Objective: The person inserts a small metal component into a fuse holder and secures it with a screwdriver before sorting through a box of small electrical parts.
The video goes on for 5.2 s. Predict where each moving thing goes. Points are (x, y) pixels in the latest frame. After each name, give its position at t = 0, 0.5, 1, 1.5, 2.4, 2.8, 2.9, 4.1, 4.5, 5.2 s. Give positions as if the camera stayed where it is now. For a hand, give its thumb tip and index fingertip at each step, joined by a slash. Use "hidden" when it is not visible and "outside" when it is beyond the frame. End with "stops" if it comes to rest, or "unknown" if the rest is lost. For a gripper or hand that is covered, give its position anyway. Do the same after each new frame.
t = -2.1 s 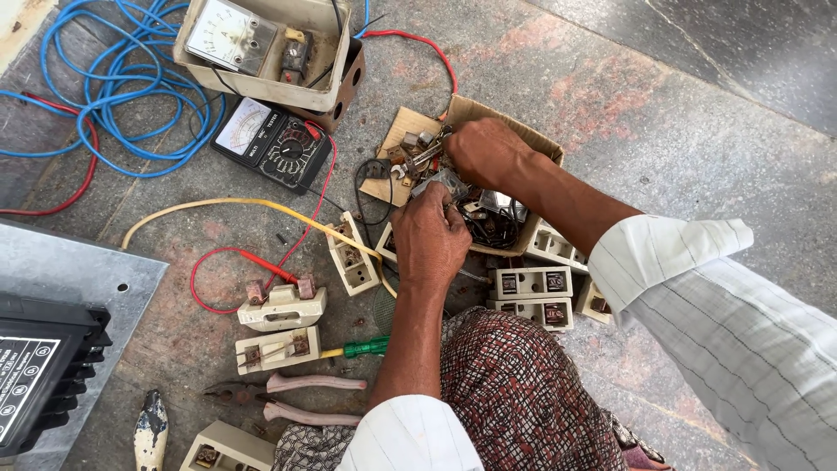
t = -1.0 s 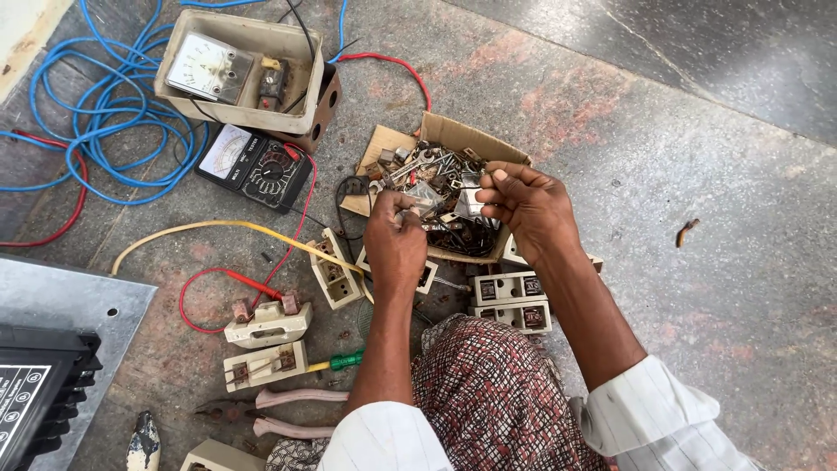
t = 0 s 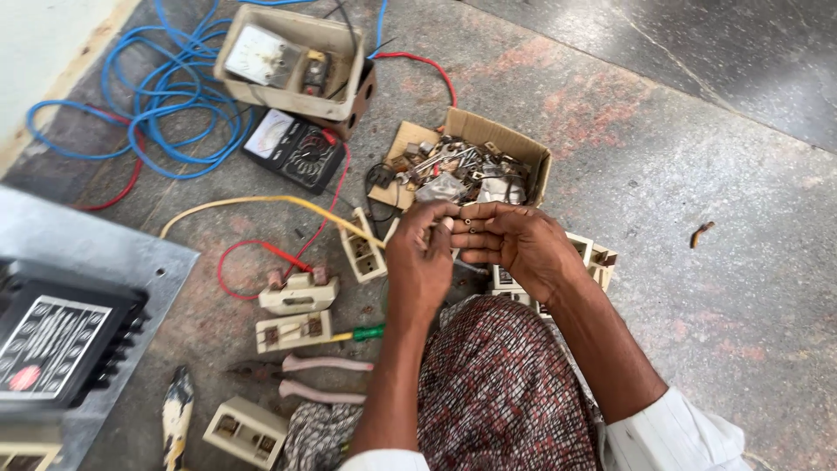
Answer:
small metal nut: (468, 222) (399, 305) (366, 329) (345, 370) (336, 380) (337, 379) (331, 379) hidden hidden hidden
small silver wrench: (421, 166) (421, 166) (421, 166) (421, 166) (421, 166) (421, 166) (421, 166) (421, 166) (421, 166) (443, 152)
left hand: (447, 222)/(451, 206) (319, 346)/(318, 332) (278, 416)/(275, 398) (285, 423)/(280, 408) (296, 421)/(296, 398) (293, 426)/(287, 400) (301, 419)/(293, 398) (443, 240)/(438, 216) (452, 199)/(450, 191) (459, 196)/(455, 177)
right hand: (493, 219)/(465, 214) (408, 299)/(393, 289) (365, 323)/(364, 322) (346, 367)/(326, 364) (339, 377)/(324, 369) (336, 378)/(325, 368) (329, 378)/(321, 369) (448, 210)/(439, 208) (506, 143)/(494, 141) (485, 144)/(465, 142)

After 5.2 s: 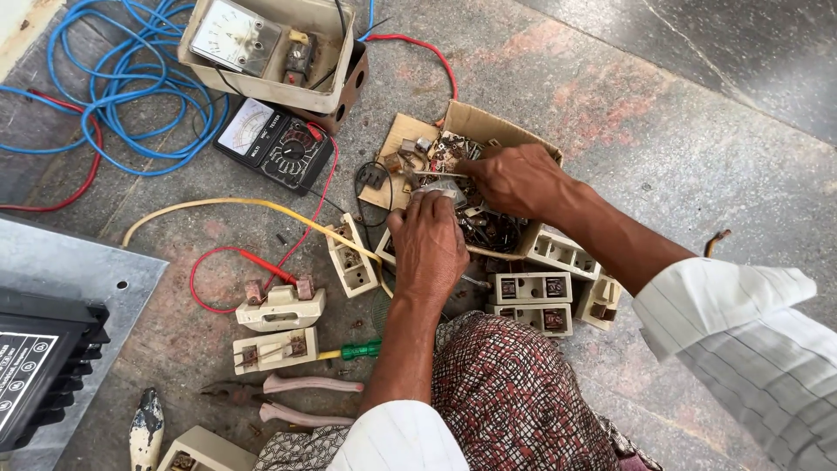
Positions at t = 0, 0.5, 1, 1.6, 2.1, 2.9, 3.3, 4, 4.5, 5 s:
right hand: (479, 167)/(457, 161) (467, 147)/(461, 145) (470, 154)/(473, 157) (474, 140)/(443, 139) (504, 134)/(484, 134) (488, 154)/(483, 157) (492, 124)/(483, 128) (469, 144)/(471, 155) (478, 145)/(469, 142) (493, 110)/(490, 113)

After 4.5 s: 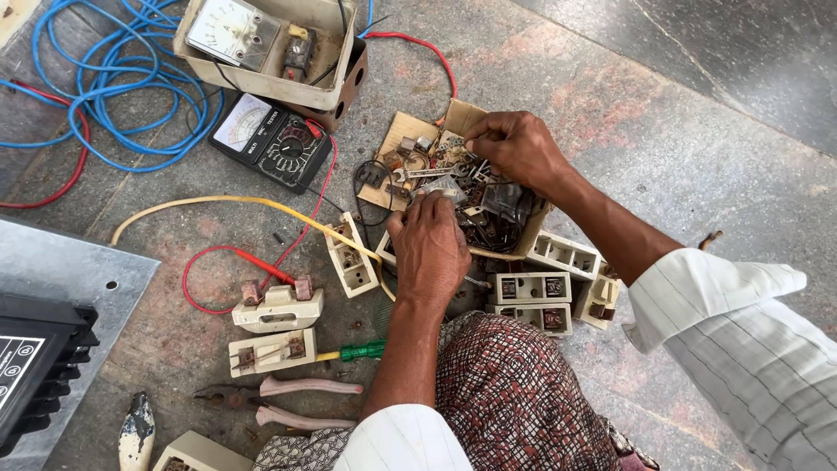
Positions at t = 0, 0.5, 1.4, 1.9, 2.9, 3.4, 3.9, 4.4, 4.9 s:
left hand: (450, 225)/(446, 204) (448, 223)/(445, 202) (449, 224)/(444, 203) (450, 224)/(445, 198) (296, 409)/(299, 374) outside/(230, 448) (265, 463)/(261, 434) (254, 459)/(248, 446) outside
right hand: (480, 146)/(470, 143) (497, 111)/(493, 114) (489, 139)/(487, 162) (481, 136)/(478, 149) (348, 382)/(328, 388) (349, 374)/(335, 371) (313, 411)/(301, 404) (300, 419)/(292, 416) (290, 450)/(281, 434)

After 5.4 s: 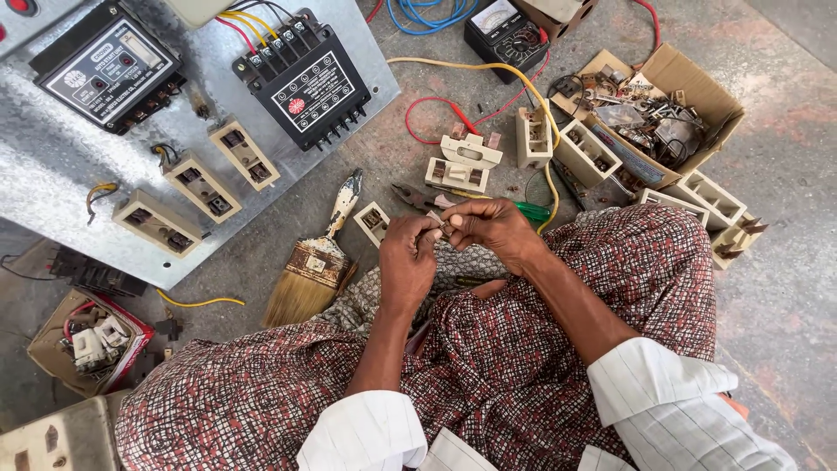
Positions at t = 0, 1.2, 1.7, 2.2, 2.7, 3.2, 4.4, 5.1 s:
cream ceramic fuse holder: (374, 224) (374, 224) (374, 224) (374, 224) (380, 228) (380, 225) (423, 237) (415, 239)
small metal terminal with screw: (442, 224) (440, 223) (438, 233) (457, 208) (451, 220) (452, 222) (427, 230) (424, 231)
left hand: (433, 234)/(435, 224) (430, 232)/(434, 220) (434, 233)/(440, 224) (345, 224)/(348, 210) (395, 269)/(392, 238) (394, 261)/(391, 237) (403, 227)/(407, 227) (402, 226)/(408, 224)
right hand: (455, 223)/(446, 217) (453, 223)/(444, 221) (445, 234)/(441, 229) (462, 205)/(459, 205) (458, 216)/(456, 217) (458, 217)/(455, 217) (434, 234)/(426, 228) (434, 234)/(426, 228)

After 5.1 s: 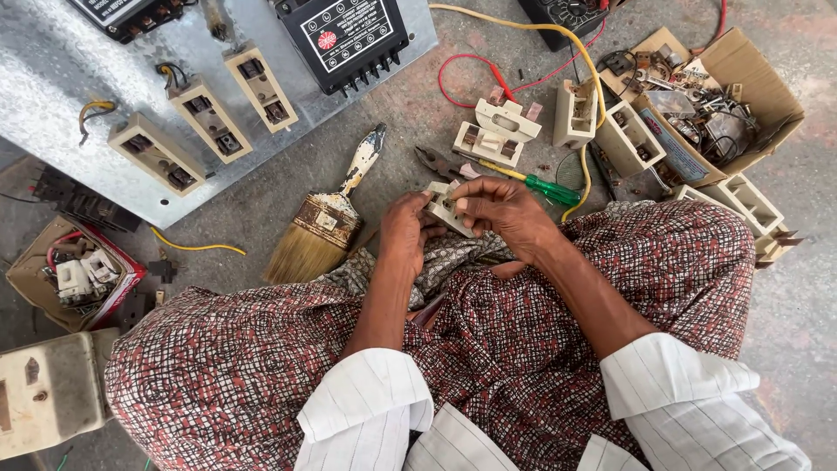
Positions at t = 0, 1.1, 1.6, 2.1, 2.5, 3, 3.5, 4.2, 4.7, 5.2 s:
cream ceramic fuse holder: (447, 209) (449, 207) (448, 205) (447, 206) (445, 207) (442, 205) (449, 208) (381, 179) (391, 176) (369, 172)
green-handled screwdriver: (531, 181) (531, 181) (531, 181) (531, 181) (531, 181) (531, 181) (531, 181) (531, 181) (519, 175) (512, 161)
small metal terminal with screw: (452, 203) (448, 200) (447, 200) (444, 200) (447, 198) (443, 197) (440, 201) (365, 180) (376, 176) (355, 173)
left hand: (426, 194)/(432, 194) (423, 194)/(432, 192) (423, 196)/(431, 193) (422, 197)/(431, 193) (423, 194)/(432, 193) (419, 193)/(429, 195) (418, 195)/(426, 196) (342, 188)/(355, 175) (354, 185)/(369, 173) (334, 184)/(350, 172)
right hand: (463, 207)/(455, 200) (451, 207)/(456, 196) (450, 208)/(453, 198) (450, 206)/(454, 197) (449, 203)/(459, 198) (449, 203)/(449, 195) (461, 194)/(453, 188) (430, 188)/(427, 173) (537, 182)/(534, 163) (530, 167)/(535, 151)

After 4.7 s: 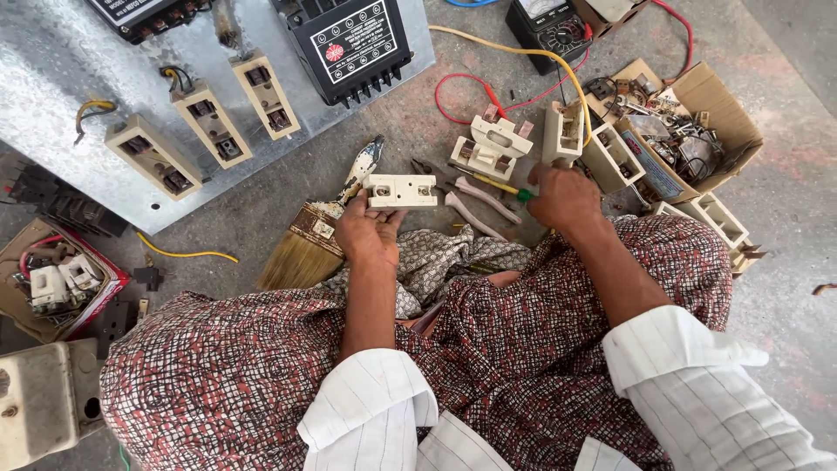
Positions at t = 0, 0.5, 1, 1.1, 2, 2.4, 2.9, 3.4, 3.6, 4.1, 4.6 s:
cream ceramic fuse holder: (402, 191) (382, 184) (404, 192) stops
green-handled screwdriver: (519, 194) (520, 179) (445, 169) (434, 174) (424, 175) (422, 175) (423, 173) (420, 175) (418, 177) (412, 185) (411, 188)
small metal terminal with screw: (382, 191) (362, 187) (383, 190) stops
left hand: (360, 198)/(375, 188) (341, 197)/(356, 186) (361, 198)/(374, 191) stops
right hand: (535, 201)/(531, 183) (533, 186)/(537, 172) (467, 143)/(494, 115) (448, 150)/(476, 121) (437, 153)/(465, 128) (436, 152)/(464, 127) (439, 149)/(467, 128) (437, 151)/(464, 126) (435, 154)/(461, 128) (422, 168)/(436, 133) (423, 177)/(435, 147)

